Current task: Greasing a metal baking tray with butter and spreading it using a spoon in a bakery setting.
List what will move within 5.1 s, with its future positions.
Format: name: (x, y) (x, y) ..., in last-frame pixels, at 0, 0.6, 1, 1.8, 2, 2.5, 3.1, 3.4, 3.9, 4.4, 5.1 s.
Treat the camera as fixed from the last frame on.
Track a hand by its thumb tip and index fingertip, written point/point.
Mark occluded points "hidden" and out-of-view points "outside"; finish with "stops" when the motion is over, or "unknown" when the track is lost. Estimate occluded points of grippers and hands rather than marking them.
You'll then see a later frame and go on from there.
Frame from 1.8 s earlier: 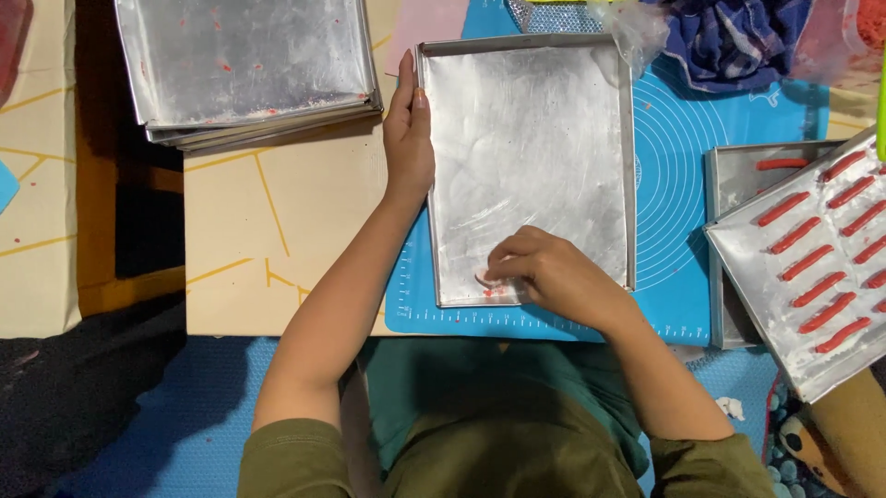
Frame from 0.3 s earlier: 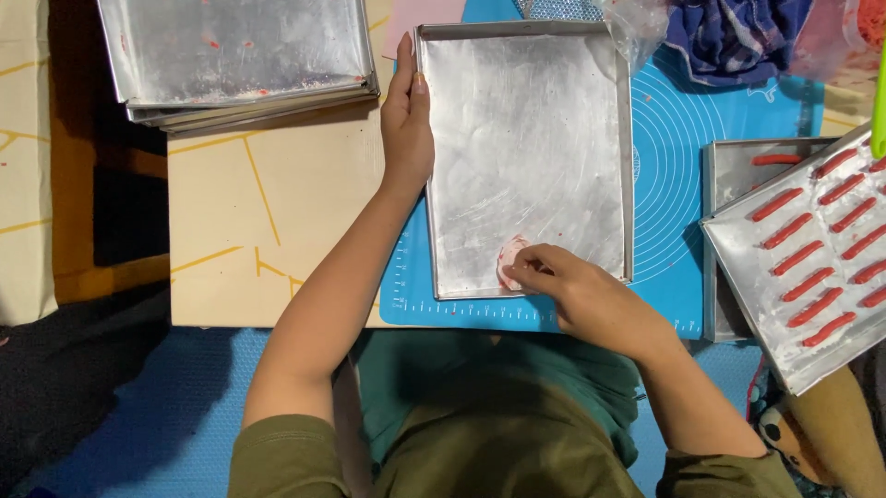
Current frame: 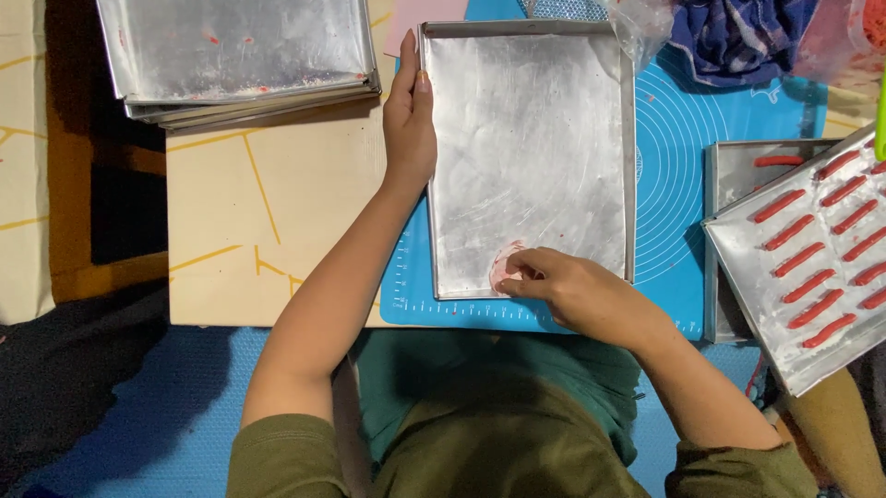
crumpled pink-stained tissue: (505, 270) (489, 273) (509, 219) (543, 189) (536, 198) (568, 183) (589, 189) (583, 189) (601, 78) (518, 222) (500, 164)
left hand: (424, 81)/(411, 37) (424, 79)/(408, 32) (424, 82)/(409, 31) (429, 74)/(413, 27) (427, 77)/(412, 27) (426, 79)/(410, 31) (424, 79)/(408, 27) (414, 70)/(395, 20) (418, 73)/(398, 22) (425, 82)/(407, 26) (429, 83)/(410, 31)
right hand: (534, 293)/(498, 285) (498, 284)/(489, 282) (509, 224)/(507, 218) (565, 193)/(552, 174) (545, 201)/(536, 182) (575, 188)/(568, 170) (597, 200)/(590, 177) (594, 192)/(581, 184) (616, 79)/(594, 71) (534, 238)/(516, 221) (528, 169)/(494, 160)

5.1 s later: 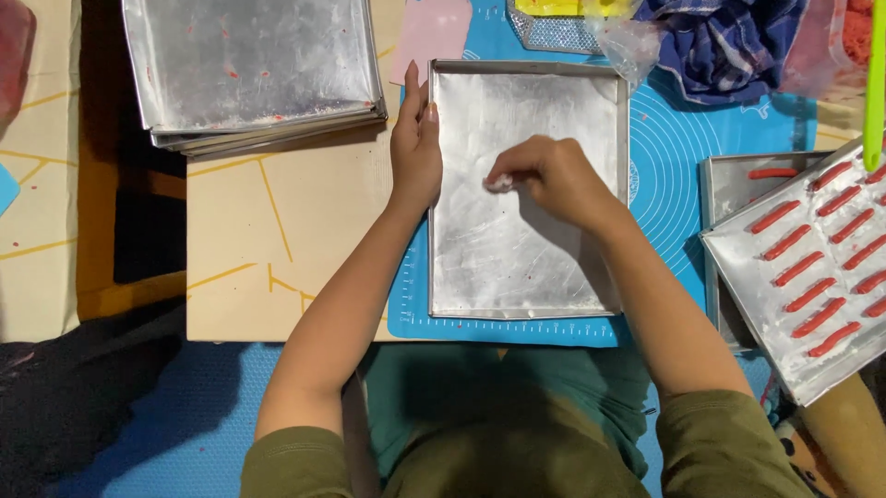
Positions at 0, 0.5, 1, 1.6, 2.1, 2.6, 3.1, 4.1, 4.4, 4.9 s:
crumpled pink-stained tissue: (500, 183) (549, 258) (482, 276) (455, 289) (448, 247) (462, 131) outside stops
blue plaid cloth: (724, 48) (724, 48) (724, 48) (724, 48) (724, 48) (724, 48) (724, 48) (833, 2) (571, 164) (550, 103)
left hand: (432, 112)/(414, 66) (430, 115)/(411, 70) (432, 114)/(409, 70) (432, 113)/(410, 68) (425, 106)/(404, 64) (426, 109)/(399, 64) (426, 107)/(403, 58) (439, 114)/(427, 56) (432, 106)/(425, 46) (430, 112)/(415, 44)
right hand: (526, 186)/(494, 179) (569, 265)/(548, 244) (492, 283)/(477, 270) (463, 298)/(447, 278) (451, 248)/(446, 245) (552, 37)/(556, 14) outside (851, 29)/outside (552, 208)/(576, 162) (508, 134)/(534, 82)

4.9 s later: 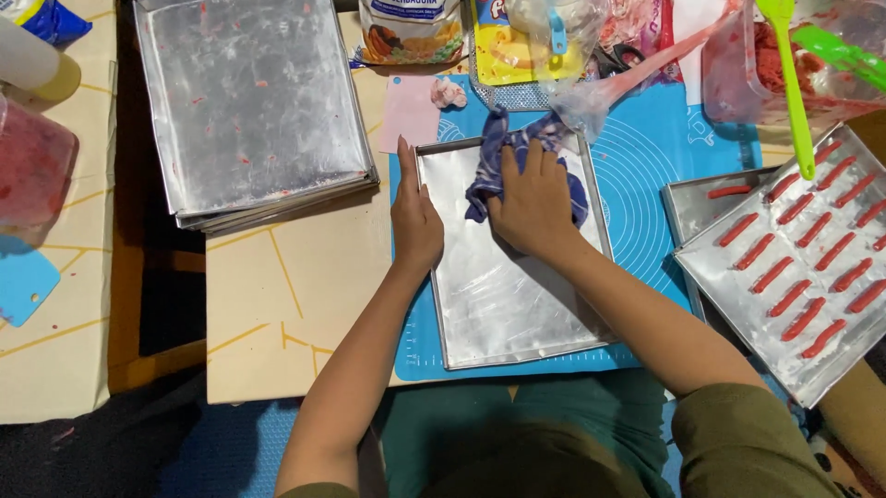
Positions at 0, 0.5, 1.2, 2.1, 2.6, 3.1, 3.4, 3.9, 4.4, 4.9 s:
blue plaid cloth: (523, 166) (475, 212) (545, 302) (548, 177) (499, 290) (539, 293) stops
left hand: (418, 186)/(399, 134) (407, 189)/(380, 137) (421, 185)/(424, 133) (422, 193)/(429, 132) (418, 190)/(415, 135) stops
right hand: (490, 196)/(507, 150) (451, 244)/(440, 212) (560, 333)/(517, 318) (522, 180)/(553, 141) (479, 306)/(473, 265) (566, 217)/(587, 177) (561, 204)/(586, 165) (543, 202)/(539, 167) (527, 178)/(514, 147) (550, 128)/(541, 116)

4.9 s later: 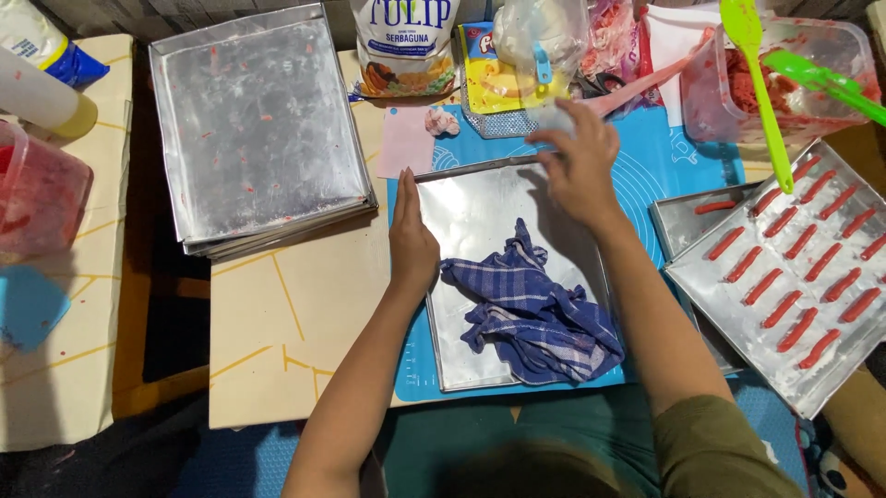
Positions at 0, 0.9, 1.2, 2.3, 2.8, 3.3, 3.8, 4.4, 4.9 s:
blue plaid cloth: (532, 311) (523, 309) (550, 288) (528, 297) (653, 153) (670, 173) stops
empty metal baking tray: (507, 270) (506, 268) (506, 262) (521, 261) (527, 262) (528, 262) (517, 265) (525, 264) (526, 264)
left hand: (412, 216)/(408, 166) (411, 217)/(405, 165) (412, 218)/(405, 163) (417, 212)/(420, 167) (527, 265)/(483, 214) (533, 265)/(495, 215) (453, 227)/(458, 195) (469, 223)/(466, 221) (461, 220)/(453, 223)
right hand: (534, 152)/(526, 141) (501, 301)/(489, 273) (537, 273)/(522, 250) (499, 298)/(483, 279) (649, 141)/(644, 109) (581, 159)/(584, 150) (577, 187)/(583, 173) (594, 188)/(593, 166) (595, 189)/(592, 152)

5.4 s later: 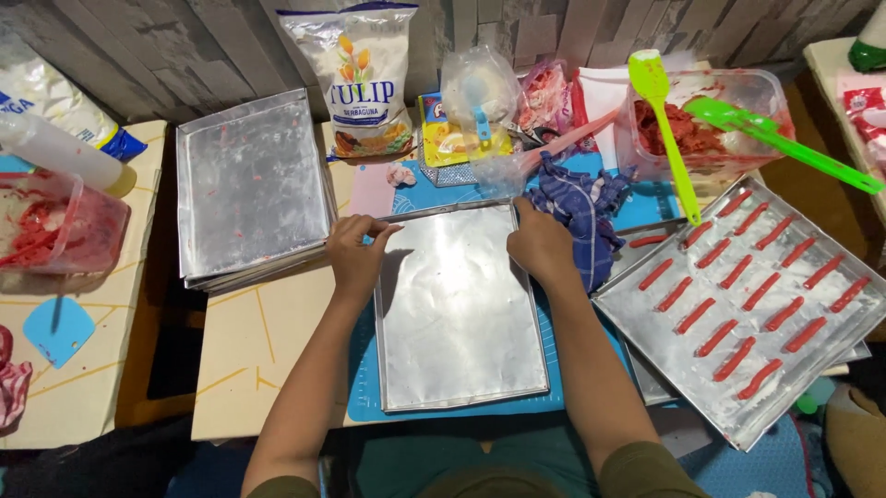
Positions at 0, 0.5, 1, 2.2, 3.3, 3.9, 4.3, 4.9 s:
plastic piping bag with red dough: (540, 154) (540, 154) (531, 144) (538, 136) (545, 138) (540, 140) stops
left hand: (398, 225)/(390, 226) (458, 182)/(460, 168) (458, 183)/(456, 171) (479, 185)/(462, 165) (429, 168)/(420, 152) (420, 179)/(433, 176) (449, 189)/(449, 175) (461, 201)/(437, 179)
right hand: (523, 232)/(518, 204) (517, 231)/(513, 204) (481, 195)/(467, 183) (494, 190)/(472, 178) (487, 181)/(500, 178) (490, 184)/(497, 183) (491, 188)/(471, 179) (497, 186)/(473, 174)

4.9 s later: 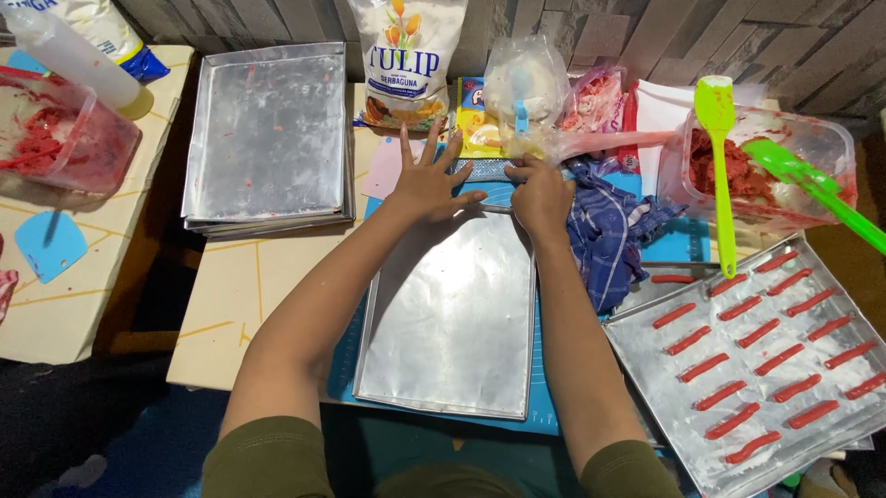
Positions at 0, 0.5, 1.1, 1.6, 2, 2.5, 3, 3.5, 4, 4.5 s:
left hand: (487, 194)/(468, 166) (440, 178)/(448, 134) (443, 156)/(443, 151) (461, 165)/(464, 144) (471, 173)/(475, 159) (479, 183)/(468, 176) (489, 190)/(470, 173) (483, 191)/(465, 179) (466, 198)/(452, 184) (422, 183)/(420, 182)
right hand: (527, 186)/(504, 169) (524, 186)/(505, 170) (522, 182)/(503, 169) (518, 171)/(520, 165) (511, 169)/(516, 161) (510, 185)/(501, 159) (529, 178)/(527, 171) (502, 184)/(523, 168) (524, 188)/(532, 178) (527, 186)/(542, 188)

